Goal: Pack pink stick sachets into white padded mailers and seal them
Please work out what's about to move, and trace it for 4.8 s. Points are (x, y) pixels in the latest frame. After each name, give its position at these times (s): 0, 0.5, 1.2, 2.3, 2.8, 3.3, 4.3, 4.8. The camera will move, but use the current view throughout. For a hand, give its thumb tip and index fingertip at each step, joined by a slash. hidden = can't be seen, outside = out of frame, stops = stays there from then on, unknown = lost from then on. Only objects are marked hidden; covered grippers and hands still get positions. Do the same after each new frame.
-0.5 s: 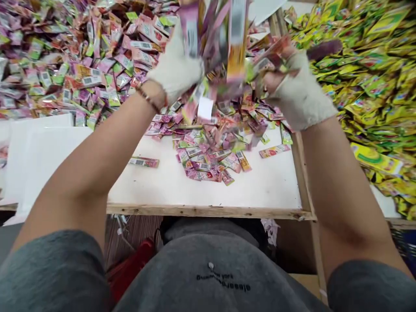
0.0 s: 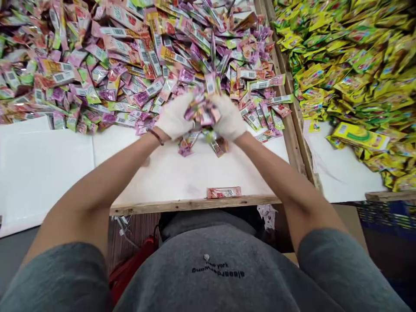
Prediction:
bunch of pink stick sachets: hidden hidden hidden (207, 135) (185, 114) (199, 112) (200, 129) (204, 139)
small bunch of pink stick sachets: hidden hidden hidden (177, 149) (168, 134) (158, 118) (184, 130) (185, 143)
left hand: (202, 124)/(198, 103) (199, 102)/(184, 64) unknown
right hand: (203, 116)/(204, 102) (237, 110)/(250, 75) (242, 138)/(234, 136) (209, 133)/(209, 133) (188, 123)/(182, 112) (199, 120)/(198, 112) (199, 136)/(202, 134) (204, 143)/(206, 138)

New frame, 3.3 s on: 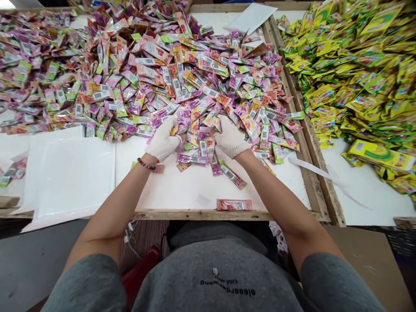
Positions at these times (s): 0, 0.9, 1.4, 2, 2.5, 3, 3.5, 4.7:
bunch of pink stick sachets: (213, 126) (213, 141) (216, 150) (230, 150) (223, 179) (250, 168) (255, 173) (245, 124)
small bunch of pink stick sachets: (177, 130) (199, 141) (198, 153) (202, 150) (201, 172) (156, 173) (227, 196) (229, 160)
left hand: (183, 137)/(182, 131) (196, 147)/(197, 142) (193, 162)/(192, 152) (196, 152)/(198, 147) (197, 177)/(199, 166) (154, 177)/(155, 169) (218, 198)/(223, 192) (222, 156)/(225, 156)
right hand: (212, 132)/(212, 125) (211, 147)/(214, 145) (216, 154)/(218, 149) (227, 159)/(228, 158) (224, 182)/(224, 177) (250, 174)/(250, 168) (255, 178)/(251, 173) (244, 134)/(245, 127)

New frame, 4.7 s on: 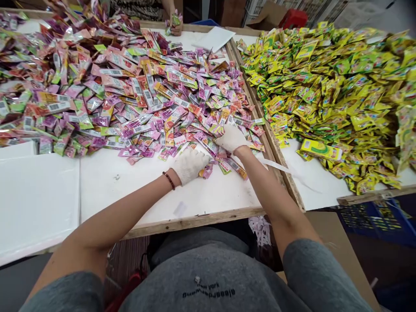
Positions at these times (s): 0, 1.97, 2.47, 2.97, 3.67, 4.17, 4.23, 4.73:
white padded mailer: hidden (97, 173) (152, 151) (163, 154) (153, 163) (157, 157) (157, 158) (151, 147)
bunch of pink stick sachets: (218, 133) (203, 179) (229, 176) (199, 176) (192, 175) (197, 178) stops
left hand: (200, 164)/(203, 164) (98, 178)/(97, 182) (166, 180)/(171, 178) (190, 176)/(192, 177) (181, 168)/(186, 173) (187, 168)/(190, 165) stops
right hand: (218, 141)/(219, 135) (194, 179)/(201, 178) (217, 182)/(226, 178) (195, 191)/(195, 170) (192, 183)/(192, 172) (191, 181)/(193, 171) (193, 179)/(194, 170) (203, 166)/(197, 163)

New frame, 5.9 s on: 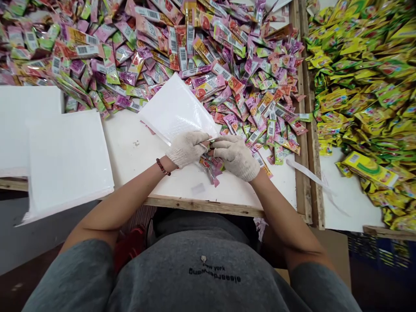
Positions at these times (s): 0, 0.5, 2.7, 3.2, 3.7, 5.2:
white padded mailer: (177, 115) (178, 117) (215, 85) (199, 153) (194, 145) (202, 136)
bunch of pink stick sachets: (212, 161) (216, 153) (250, 116) (219, 168) hidden hidden
left hand: (208, 142)/(206, 151) (211, 140)/(212, 144) (204, 28)/(193, 53) (190, 135)/(183, 121) (211, 154)/(210, 144) (200, 184)/(195, 174)
right hand: (215, 156)/(208, 160) (210, 162)/(209, 153) (248, 121)/(268, 138) (223, 173)/(217, 168) unknown

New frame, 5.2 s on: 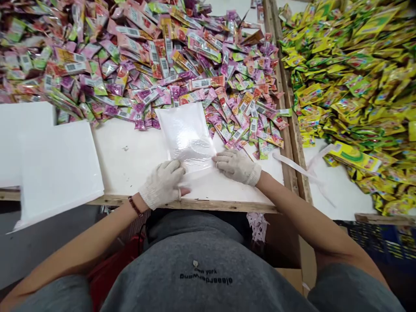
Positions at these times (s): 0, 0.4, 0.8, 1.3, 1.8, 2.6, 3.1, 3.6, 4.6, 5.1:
bunch of pink and orange sachets: hidden hidden hidden hidden hidden (188, 141) (182, 146) (179, 146) (170, 133) (164, 130)
bunch of pink and green sachets: hidden hidden hidden hidden hidden hidden (211, 142) (212, 150) (232, 143) (275, 116)
left hand: (189, 185)/(184, 176) (173, 164)/(177, 162) (177, 161)/(170, 154) unknown
right hand: (217, 168)/(213, 170) (211, 148)/(213, 155) (203, 152)/(205, 146) (200, 159)/(201, 155) (226, 132)/(238, 117) (220, 144)/(212, 144) (219, 145)/(209, 144) (217, 148)/(209, 147) (232, 149)/(231, 142) (247, 121)/(245, 123)

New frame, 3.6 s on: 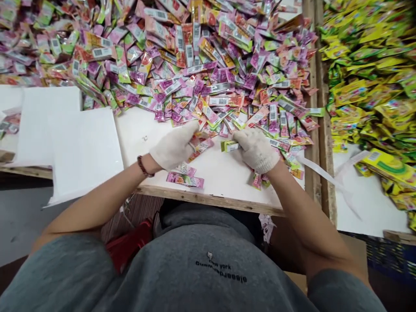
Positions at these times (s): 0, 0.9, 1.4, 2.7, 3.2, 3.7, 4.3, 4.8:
bunch of pink and orange sachets: (198, 139) (190, 125) (183, 122) (195, 128) (191, 130) (213, 126) (193, 83) (184, 105)
bunch of pink and green sachets: (230, 146) (251, 140) (308, 114) (249, 112) (235, 114) (221, 102) (221, 123) (221, 121)
left hand: (197, 144)/(200, 140) (194, 135)/(189, 127) (178, 131)/(183, 125) (187, 131)/(195, 127) (188, 130)/(193, 128) (210, 122)/(213, 123) (201, 96)/(201, 92) unknown
right hand: (235, 144)/(227, 142) (251, 146)/(250, 139) (275, 117)/(271, 120) (241, 125)/(240, 115) (233, 125)/(230, 121) (221, 113)/(220, 109) (224, 133)/(221, 130) unknown

